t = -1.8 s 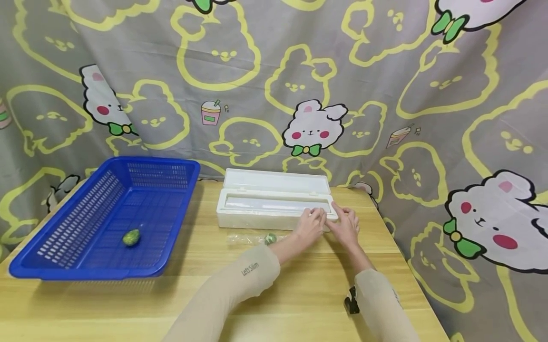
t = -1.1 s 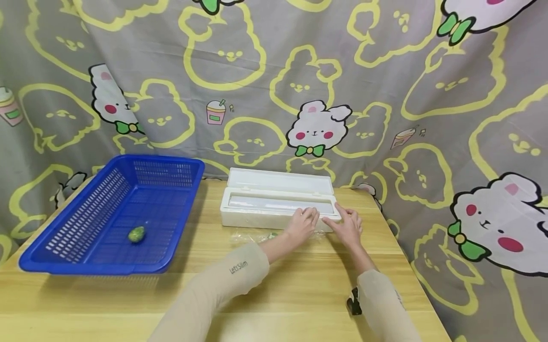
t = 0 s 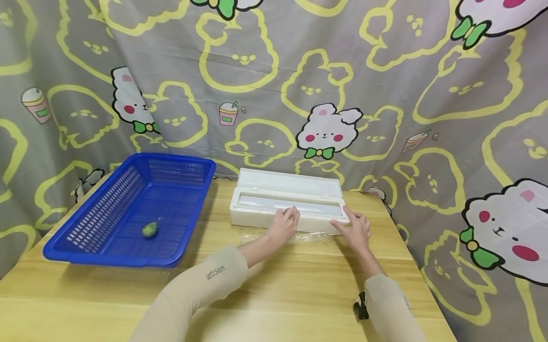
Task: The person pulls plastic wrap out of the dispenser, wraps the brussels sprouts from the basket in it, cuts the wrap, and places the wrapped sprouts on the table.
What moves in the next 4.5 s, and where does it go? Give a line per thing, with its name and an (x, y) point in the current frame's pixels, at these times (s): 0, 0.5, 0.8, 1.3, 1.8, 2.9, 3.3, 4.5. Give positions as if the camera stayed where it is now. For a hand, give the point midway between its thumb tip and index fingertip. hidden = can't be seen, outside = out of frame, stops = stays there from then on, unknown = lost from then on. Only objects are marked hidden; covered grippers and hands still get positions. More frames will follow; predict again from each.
cut sheet of clear plastic wrap: (301, 237) (301, 237) (301, 237) (301, 237) (301, 237) (301, 237) (279, 231) (280, 233)
left hand: (292, 218) (271, 217) (264, 215) (248, 212) (237, 211) (251, 212) (250, 219) (249, 246)
right hand: (339, 214) (339, 214) (339, 214) (340, 213) (340, 213) (334, 222) (335, 228) (327, 243)

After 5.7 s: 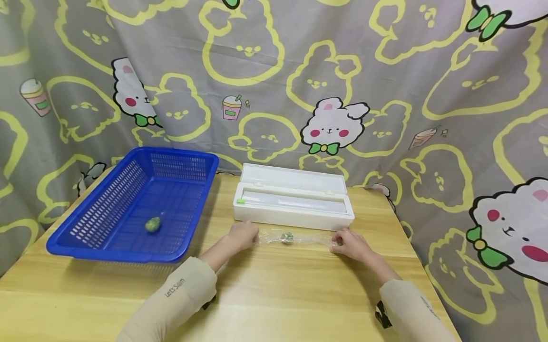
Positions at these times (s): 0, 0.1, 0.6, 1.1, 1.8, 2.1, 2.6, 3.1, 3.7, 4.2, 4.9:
green brussels sprout: (287, 238) (287, 238) (288, 237) (293, 234) (292, 234) hidden hidden hidden (279, 261) stops
cut sheet of clear plastic wrap: (294, 238) (294, 238) (296, 238) (293, 236) (294, 239) (295, 246) (293, 271) (281, 279) (276, 280) (275, 280) (278, 251)
left hand: (248, 244) (248, 245) (262, 234) (290, 237) (288, 239) (293, 244) (289, 256) (281, 262) stops
right hand: (333, 247) (334, 248) (333, 236) (296, 233) (290, 238) (294, 245) (291, 258) (285, 265) (289, 291) (278, 302) (283, 262)

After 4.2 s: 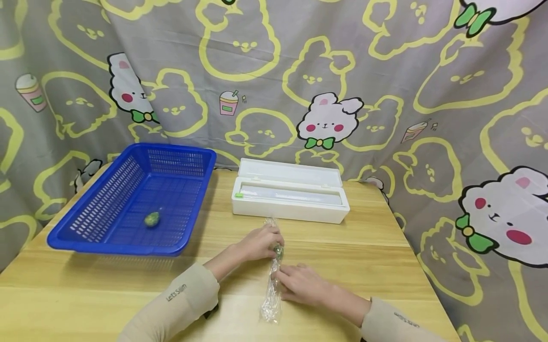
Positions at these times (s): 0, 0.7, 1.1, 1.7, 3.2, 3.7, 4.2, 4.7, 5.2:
cut sheet of clear plastic wrap: (274, 271) (276, 243) (278, 240) (276, 240) (279, 241) (280, 240) (279, 246) (278, 245) (276, 251)
left hand: (279, 255) (278, 255) (276, 251) (274, 238) (281, 257) (278, 255) (278, 257) (276, 246) (272, 251)
right hand: (277, 292) (282, 253) (284, 243) (282, 242) (283, 244) (282, 243) (281, 249) (280, 250) (278, 257)

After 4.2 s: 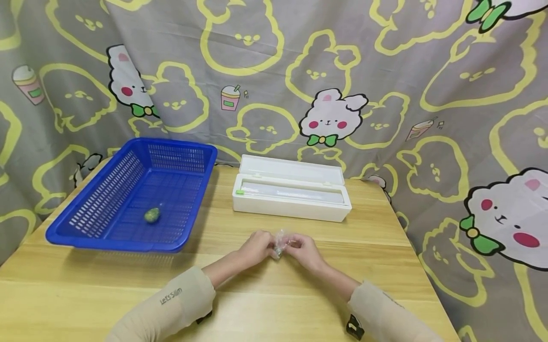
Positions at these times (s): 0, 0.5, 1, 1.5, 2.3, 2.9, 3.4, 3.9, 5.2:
cut sheet of clear plastic wrap: (279, 244) (278, 243) (276, 250) (274, 255) (277, 252) (276, 255) (276, 255) (277, 248) (278, 249)
left hand: (278, 256) (276, 245) (272, 249) (275, 256) (275, 257) (273, 254) (274, 259) (276, 249) (278, 244)
right hand: (281, 248) (281, 248) (278, 255) (281, 255) (277, 256) (279, 254) (277, 258) (279, 252) (275, 251)

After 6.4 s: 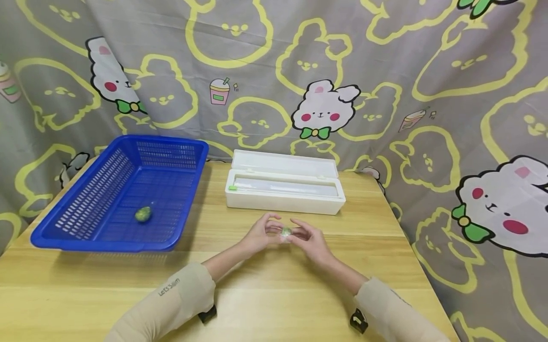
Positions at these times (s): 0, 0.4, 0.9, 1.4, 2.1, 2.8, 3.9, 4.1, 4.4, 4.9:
green brussels sprout: (287, 233) (293, 234) (306, 236) (336, 224) (361, 228) (357, 230) stops
cut sheet of clear plastic wrap: (287, 235) (293, 235) (306, 236) (336, 224) (361, 228) (357, 230) stops
left hand: (283, 230) (289, 229) (298, 226) (270, 215) (241, 211) (234, 208) (251, 189) (252, 187) (248, 186) (244, 186)
right hand: (290, 230) (296, 234) (304, 239) (335, 226) (361, 229) (356, 228) (347, 192) (338, 190) (332, 190) (330, 193)

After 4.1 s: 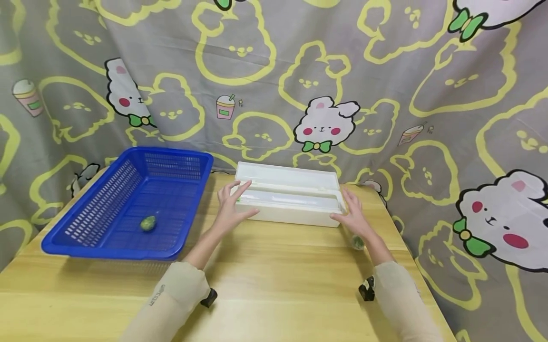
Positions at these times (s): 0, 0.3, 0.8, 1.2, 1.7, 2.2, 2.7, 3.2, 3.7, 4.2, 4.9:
roll of clear plastic wrap: (289, 201) (289, 201) (289, 201) (289, 201) (288, 199) (289, 198) (290, 196) (289, 194) (288, 194) (289, 191) (290, 189)
left hand: (254, 196) (251, 196) (247, 196) (247, 195) (247, 196) (248, 196) (249, 187) (246, 188) (244, 186) (243, 182) (243, 176)
right hand: (339, 201) (332, 201) (331, 203) (332, 205) (332, 199) (333, 192) (334, 192) (334, 194) (336, 193) (336, 190) (337, 186)

